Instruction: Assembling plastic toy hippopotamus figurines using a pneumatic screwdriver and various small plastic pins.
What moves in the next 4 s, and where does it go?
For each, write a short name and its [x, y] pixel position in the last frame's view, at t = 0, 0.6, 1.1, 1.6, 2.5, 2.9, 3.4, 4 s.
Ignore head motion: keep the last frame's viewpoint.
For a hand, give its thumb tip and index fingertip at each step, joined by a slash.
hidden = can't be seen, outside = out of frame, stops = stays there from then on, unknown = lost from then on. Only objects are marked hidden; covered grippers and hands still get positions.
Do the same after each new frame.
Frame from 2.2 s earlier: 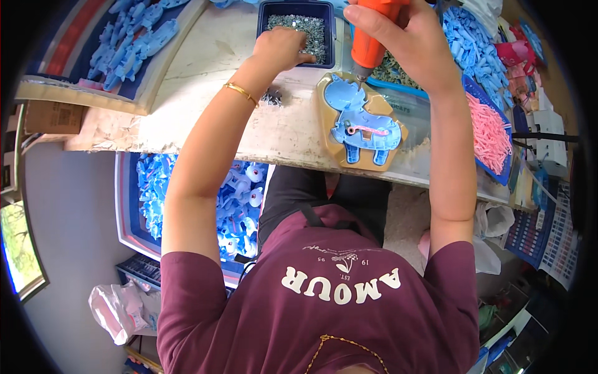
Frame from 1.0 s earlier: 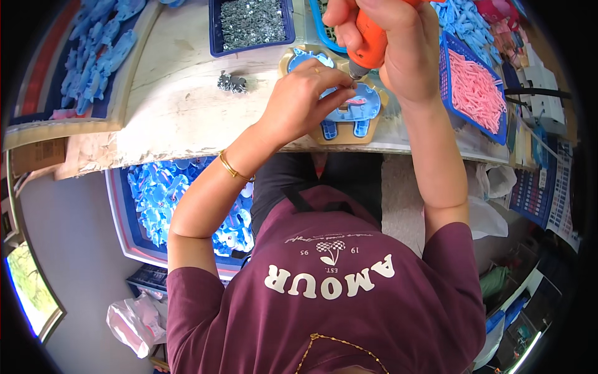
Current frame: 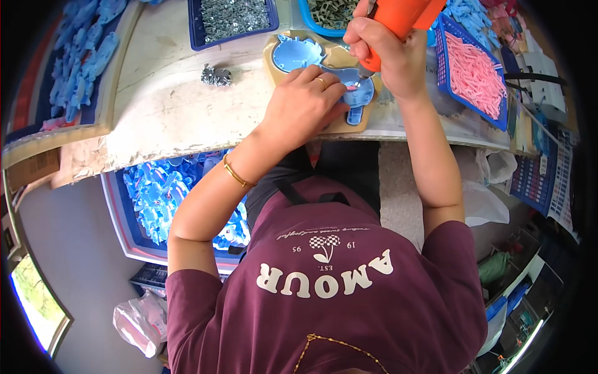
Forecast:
orange electric screwdriver: [394, 21] [391, 16] outside stops
black and silver pneumatic screwdriver: hidden hidden hidden [387, 7] outside stops
left hand: [344, 108]/[338, 93] [346, 109]/[341, 92] [315, 118]/[318, 101] [320, 117]/[326, 95] [310, 117]/[311, 106] [171, 217]/[163, 189] [255, 153]/[256, 125] [345, 161]/[351, 146]

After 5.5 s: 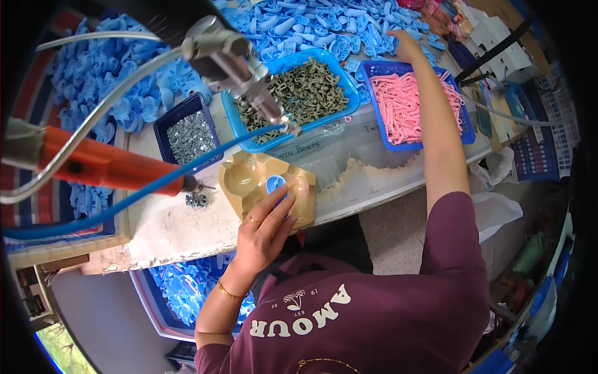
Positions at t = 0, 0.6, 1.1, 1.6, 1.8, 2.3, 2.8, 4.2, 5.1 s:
blue hippo leg piece: [276, 185] [266, 204] [267, 206] [271, 219] stops
blue hippo leg piece: hidden [311, 119] [291, 196] [295, 204] [290, 206] [297, 212] stops
blue hippo body shell: hidden hidden hidden [104, 187] [104, 187] [155, 219] [261, 193] [276, 181] [270, 181]
olive plastic pin: hidden hidden hidden hidden hidden hidden hidden [297, 95] [282, 190]
left hand: [291, 218]/[292, 196] [283, 228]/[281, 207] [284, 223]/[277, 203] [164, 187]/[153, 180] [120, 186]/[112, 178] [188, 223]/[186, 206] [281, 226]/[289, 207] [294, 205]/[274, 174] [278, 193]/[278, 176]
right hand: [397, 46]/[387, 33] [321, 107]/[315, 97] [298, 195]/[296, 168] [312, 189]/[304, 170] [302, 192]/[294, 178] [309, 177]/[305, 167] [318, 182]/[309, 162] [296, 94]/[298, 91] [390, 99]/[393, 88]

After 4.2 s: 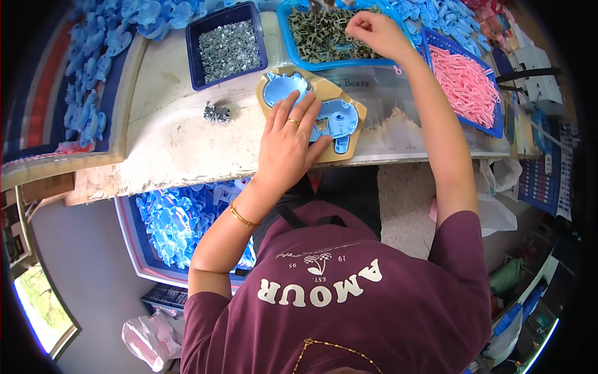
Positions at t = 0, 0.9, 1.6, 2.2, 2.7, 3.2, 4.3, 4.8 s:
olive plastic pin: [349, 36] [329, 115] [316, 114] [318, 129] [309, 125] [298, 127] hidden [299, 127]
pink plastic link: hidden hidden [339, 105] [330, 124] [318, 123] [305, 125] [317, 117] [325, 119]
left hand: [327, 139]/[315, 101] [321, 118]/[323, 102] [307, 101]/[312, 97] [314, 117]/[318, 108] [274, 99]/[279, 87] [287, 130]/[289, 119] [301, 143]/[303, 126] [258, 111]/[256, 103]
right hand: [347, 34]/[348, 32] [432, 71]/[436, 62] [350, 100]/[358, 100] [343, 128]/[336, 118] [322, 124]/[321, 116] [309, 122]/[312, 115] [335, 118]/[336, 112] outside

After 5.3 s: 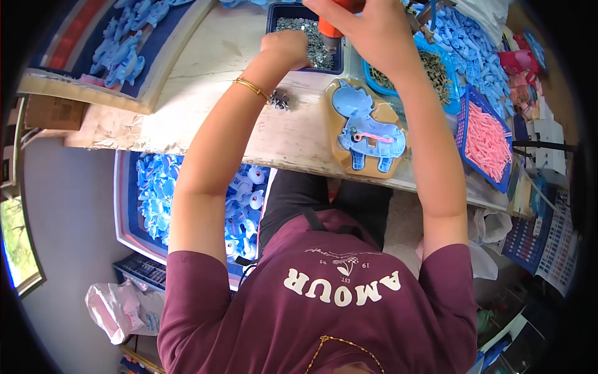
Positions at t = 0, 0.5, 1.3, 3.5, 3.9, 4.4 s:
orange electric screwdriver: [335, 17] [389, 40] [428, 87] hidden hidden outside
black and silver pneumatic screwdriver: hidden hidden hidden [425, 77] [398, 92] [451, 76]
small silver screw: hidden [321, 58] [387, 124] hidden hidden hidden
left hand: [310, 66]/[296, 58] [322, 60]/[320, 56] [381, 136]/[377, 127] [355, 160]/[366, 143] [355, 160]/[364, 143] [352, 157]/[355, 149]
right hand: outside [369, 26]/[368, 8] [412, 70]/[407, 52] [475, 8]/outside [440, 46]/[450, 6] unknown

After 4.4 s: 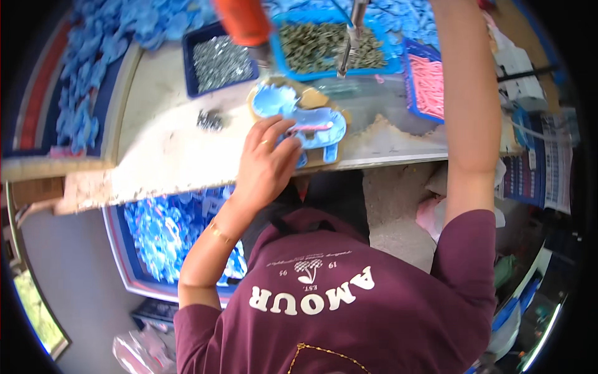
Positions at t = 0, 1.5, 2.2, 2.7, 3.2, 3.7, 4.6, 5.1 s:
blue hippo leg piece: hidden [342, 129] [297, 148] [332, 137] [330, 148] stops
blue hippo leg piece: hidden hidden hidden [393, 46] [308, 131] [302, 154] stops
blue hippo body shell: hidden hidden hidden hidden hidden hidden [221, 147] [296, 118]
blue hippo body shell: hidden hidden hidden hidden hidden [87, 121] [142, 103] [142, 103]
left hand: [295, 152]/[295, 144] [327, 142]/[340, 117] [292, 162]/[296, 138] [330, 162]/[338, 141] [319, 184]/[327, 170] [114, 112]/[103, 107] [172, 167]/[177, 143] [290, 160]/[281, 118]

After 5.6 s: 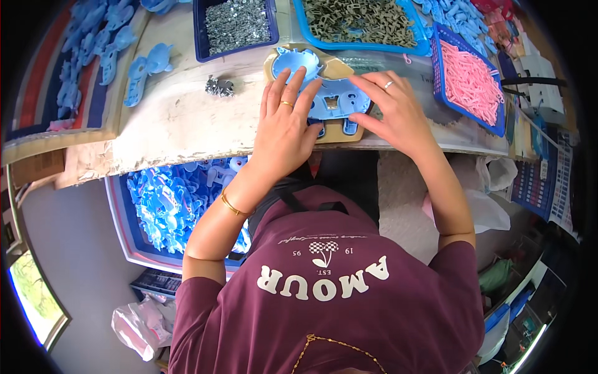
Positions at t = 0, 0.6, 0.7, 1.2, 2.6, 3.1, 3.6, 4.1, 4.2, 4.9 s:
olive plastic pin: hidden hidden hidden [361, 34] [332, 91] [314, 82] [331, 95] [326, 94] [326, 99] [314, 100]
pink plastic link: hidden hidden hidden hidden hidden [454, 55] [345, 95] [337, 94] [337, 99] [322, 102]
left hand: [315, 125]/[319, 82] [316, 126]/[319, 83] [315, 127]/[317, 85] [315, 125]/[315, 88] [333, 98]/[334, 81] [317, 84]/[319, 77] [324, 76]/[324, 82] [318, 77]/[318, 83] [315, 79]/[318, 86] [279, 75]/[280, 66]
right hand: [357, 116]/[353, 78] [356, 118]/[350, 81] [357, 113]/[351, 79] [367, 33]/[368, 32] [417, 50]/[415, 47] [454, 53]/[453, 49] [354, 104]/[355, 97] [344, 100]/[349, 99] [346, 102]/[349, 100] [326, 104]/[329, 98]

